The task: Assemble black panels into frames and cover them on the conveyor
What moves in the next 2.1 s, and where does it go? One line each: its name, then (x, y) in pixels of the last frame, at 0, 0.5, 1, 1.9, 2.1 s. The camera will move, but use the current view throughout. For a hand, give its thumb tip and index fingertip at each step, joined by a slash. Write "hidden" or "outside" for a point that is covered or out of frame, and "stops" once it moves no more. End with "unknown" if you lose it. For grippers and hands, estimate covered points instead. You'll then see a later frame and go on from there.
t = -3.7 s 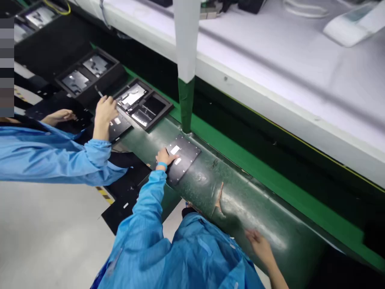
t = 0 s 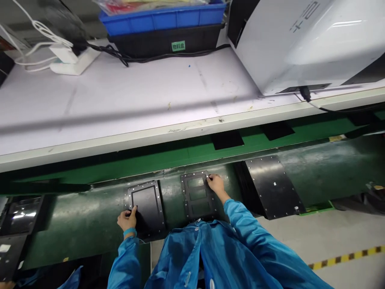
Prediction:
black slotted frame: (199, 195) (199, 182) stops
glossy black panel: (227, 139) (226, 138) (225, 136) (203, 217) (202, 211)

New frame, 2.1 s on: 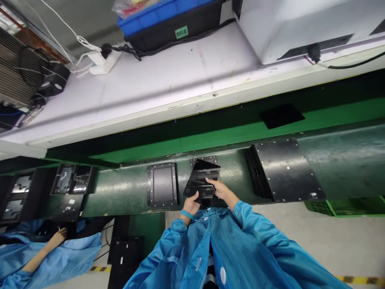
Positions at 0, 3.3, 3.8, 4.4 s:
glossy black panel: (200, 181) (205, 182) (201, 168) (204, 185)
left hand: (198, 191)/(197, 187) (195, 173)/(194, 168) (195, 169)/(192, 167) (177, 188)/(168, 182)
right hand: (205, 179)/(205, 181) (213, 173)/(212, 164) (212, 167)/(212, 164) (220, 180)/(218, 180)

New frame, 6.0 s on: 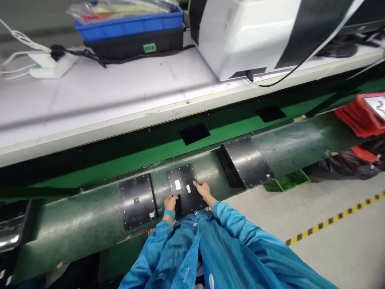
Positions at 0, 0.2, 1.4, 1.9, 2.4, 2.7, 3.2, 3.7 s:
black cover plate with two white labels: (186, 189) (201, 183) (250, 160) stops
black cover plate with one small label: (138, 201) (138, 201) (129, 203) (136, 198) (145, 200) (147, 201) (152, 198) (147, 200)
black slotted frame: hidden hidden hidden hidden (169, 187) (171, 188) (170, 187) (191, 179)
left hand: (178, 197)/(178, 194) (187, 195)/(188, 187) (142, 201)/(125, 203) (160, 194)/(140, 190) (161, 191)/(167, 184) (161, 191)/(162, 186) (154, 193)/(157, 196) (134, 207)/(135, 206)
right hand: (195, 183)/(198, 185) (210, 178)/(216, 176) (208, 164)/(208, 159) (154, 184)/(160, 182) (162, 184)/(168, 181) (156, 188)/(161, 181) (156, 187)/(162, 180) (197, 169)/(197, 167)

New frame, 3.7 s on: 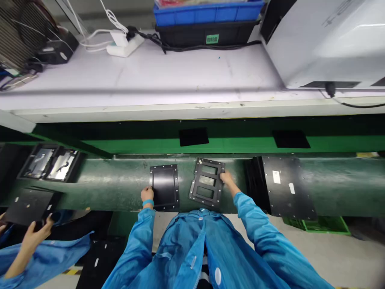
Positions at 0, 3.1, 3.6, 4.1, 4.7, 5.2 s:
glossy black panel: (194, 136) (208, 191) (210, 184) (210, 188) (204, 182) (202, 182)
right hand: (217, 174)/(217, 172) (209, 209)/(215, 203) (209, 206)/(215, 203) (214, 202)/(219, 194) (210, 170)/(212, 166) (210, 167)/(212, 165)

